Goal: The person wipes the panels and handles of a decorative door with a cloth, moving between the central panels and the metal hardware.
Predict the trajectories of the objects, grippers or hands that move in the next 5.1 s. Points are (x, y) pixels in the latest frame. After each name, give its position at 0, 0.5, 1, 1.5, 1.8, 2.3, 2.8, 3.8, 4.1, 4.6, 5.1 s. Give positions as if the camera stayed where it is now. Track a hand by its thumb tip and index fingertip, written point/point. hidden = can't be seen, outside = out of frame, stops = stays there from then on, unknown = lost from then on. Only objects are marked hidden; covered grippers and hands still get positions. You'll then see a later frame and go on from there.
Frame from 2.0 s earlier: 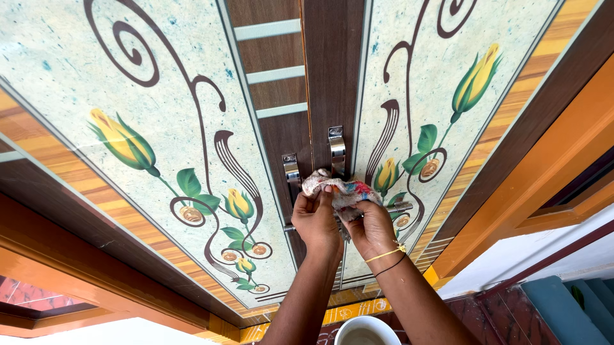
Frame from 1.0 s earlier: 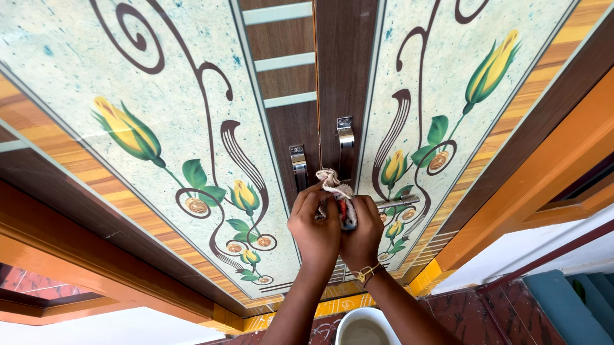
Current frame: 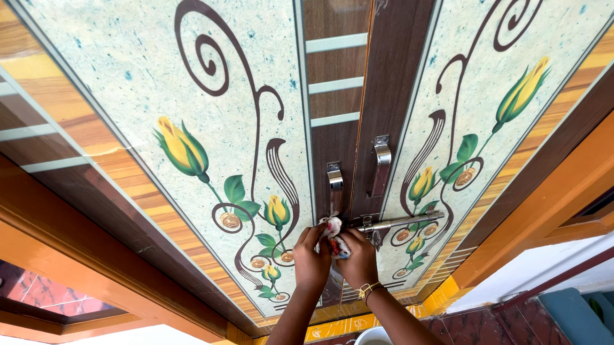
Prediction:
off-white cloth with red and blue print: (334, 238) (340, 187) (335, 188) (306, 181) (322, 185) (326, 179) (376, 150) (335, 183) (338, 183) (333, 197) (333, 217)
left hand: (320, 237)/(322, 226) (320, 191)/(322, 171) (313, 183)/(311, 166) (295, 193)/(289, 176) (308, 201)/(301, 184) (310, 185)/(313, 160) (355, 162)/(362, 138) (319, 191)/(324, 169) (319, 195)/(323, 172) (317, 206)/(317, 195) (320, 223)/(314, 211)
right hand: (335, 252)/(336, 233) (339, 192)/(344, 167) (340, 193)/(350, 168) (317, 189)/(323, 162) (338, 197)/(346, 170) (325, 187)/(332, 158) (379, 154)/(387, 129) (335, 190)/(343, 162) (334, 188)/(345, 161) (331, 206)/(342, 174) (345, 225)/(349, 209)

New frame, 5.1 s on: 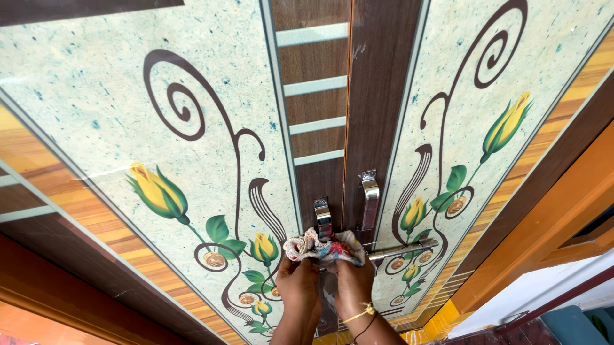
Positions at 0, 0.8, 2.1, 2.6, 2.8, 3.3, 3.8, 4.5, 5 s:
off-white cloth with red and blue print: (324, 249) (328, 257) (366, 247) (349, 248) (333, 263) (324, 267) (281, 247) (287, 241) (253, 233)
left hand: (310, 256)/(305, 243) (311, 262)/(311, 259) (356, 256)/(352, 254) (336, 256)/(331, 252) (322, 270)/(318, 265) (303, 272)/(301, 269) (261, 256)/(253, 250) (281, 263)/(285, 240) (248, 253)/(241, 233)
right hand: (337, 258)/(341, 240) (340, 257)/(340, 257) (388, 252)/(384, 243) (365, 255)/(362, 250) (351, 269)/(348, 266) (336, 270)/(332, 265) (297, 250)/(306, 227) (290, 266)/(302, 243) (258, 249)/(272, 223)

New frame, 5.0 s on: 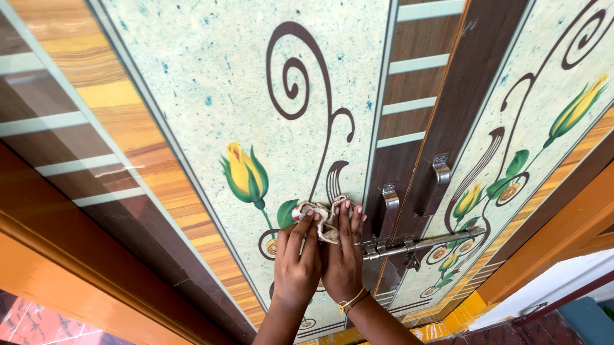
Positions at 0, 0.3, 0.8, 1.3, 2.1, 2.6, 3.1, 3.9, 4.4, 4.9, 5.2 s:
off-white cloth with red and blue print: (321, 218) (262, 220) (172, 242) (160, 255) (266, 225) (331, 217) (291, 225) (176, 266) (185, 285) (224, 276) (281, 258)
left hand: (319, 237)/(315, 217) (255, 239)/(254, 225) (183, 249)/(177, 242) (167, 257)/(157, 249) (250, 238)/(249, 225) (313, 232)/(317, 218) (273, 241)/(277, 228) (167, 279)/(168, 266) (178, 299)/(181, 294) (216, 295)/(215, 286) (275, 278)/(274, 267)
right hand: (323, 235)/(338, 208) (271, 237)/(277, 208) (197, 254)/(185, 230) (188, 266)/(172, 255) (294, 232)/(287, 217) (348, 231)/(352, 216) (307, 236)/(304, 216) (205, 281)/(195, 270) (208, 299)/(203, 294) (241, 287)/(236, 286) (302, 271)/(296, 270)

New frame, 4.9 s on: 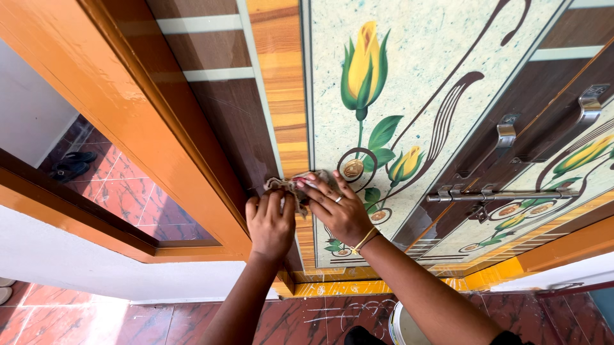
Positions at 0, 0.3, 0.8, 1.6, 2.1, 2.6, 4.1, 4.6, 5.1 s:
off-white cloth with red and blue print: (296, 187) (354, 179) (412, 175) (306, 185) (273, 191) (274, 194) (419, 198) (482, 189) (473, 190)
left hand: (287, 202)/(287, 194) (347, 197)/(348, 186) (405, 193)/(408, 180) (296, 200)/(297, 189) (277, 210)/(269, 193) (279, 213)/(271, 195) (397, 206)/(391, 188) (439, 190)/(431, 188) (445, 189)/(435, 192)
right hand: (311, 200)/(306, 198) (373, 195)/(366, 194) (432, 187)/(424, 187) (328, 203)/(318, 193) (291, 205)/(283, 199) (296, 208)/(288, 201) (450, 209)/(454, 202) (536, 183)/(538, 189) (490, 194)/(517, 177)

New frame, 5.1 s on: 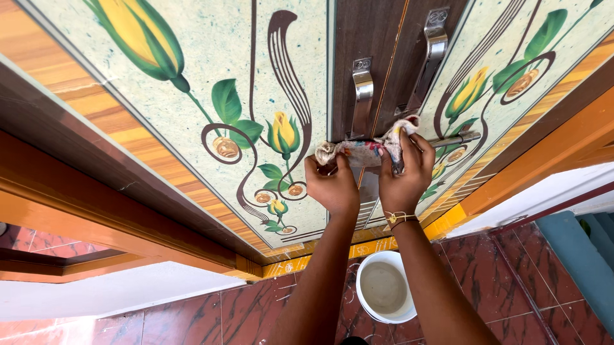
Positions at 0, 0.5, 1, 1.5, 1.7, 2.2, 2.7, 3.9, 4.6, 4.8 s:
off-white cloth with red and blue print: (366, 149) (366, 147) (365, 148) (366, 147) (372, 146) (474, 122) (528, 110) (511, 112) (402, 136) (375, 144)
left hand: (341, 153)/(331, 158) (343, 153)/(331, 161) (343, 153)/(319, 154) (341, 150)/(321, 151) (348, 148)/(331, 151) (444, 128)/(422, 130) (497, 117)/(473, 118) (480, 119)/(464, 120) (368, 142)/(357, 144) (337, 151)/(330, 157)
right hand: (386, 151)/(403, 129) (387, 145)/(403, 137) (386, 142)/(407, 136) (389, 141)/(398, 138) (397, 139)/(405, 135) (501, 113)/(511, 106) (558, 99)/(571, 94) (534, 107)/(561, 95) (429, 127)/(460, 121) (400, 135)/(431, 127)

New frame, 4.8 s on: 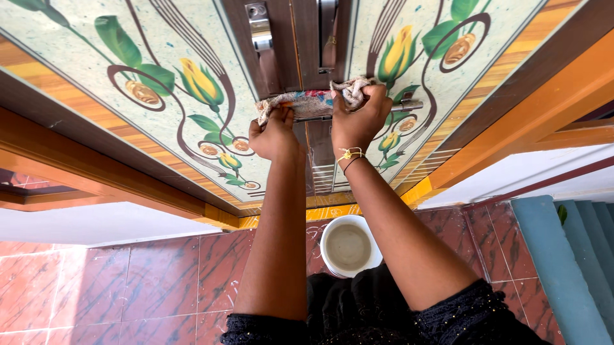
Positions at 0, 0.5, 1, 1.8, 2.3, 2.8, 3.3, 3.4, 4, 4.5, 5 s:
off-white cloth with red and blue print: (312, 103) (249, 117) (248, 116) (198, 121) (143, 135) (129, 139) (148, 132) (162, 130) (223, 127) (259, 128) (294, 119)
left hand: (276, 108)/(270, 113) (215, 127)/(200, 138) (232, 119)/(215, 125) (175, 127)/(160, 134) (112, 144)/(109, 145) (92, 145)/(95, 146) (116, 135)/(105, 136) (129, 133)/(120, 135) (196, 126)/(183, 128) (234, 122)/(224, 124) (266, 119)/(259, 120)
right hand: (334, 95)/(363, 89) (263, 113)/(293, 106) (267, 109)/(290, 114) (217, 116)/(239, 123) (167, 128)/(185, 131) (155, 139)/(163, 135) (181, 131)/(197, 128) (194, 128)/(210, 128) (259, 124)/(262, 123) (301, 121)/(304, 123) (334, 108)/(338, 109)

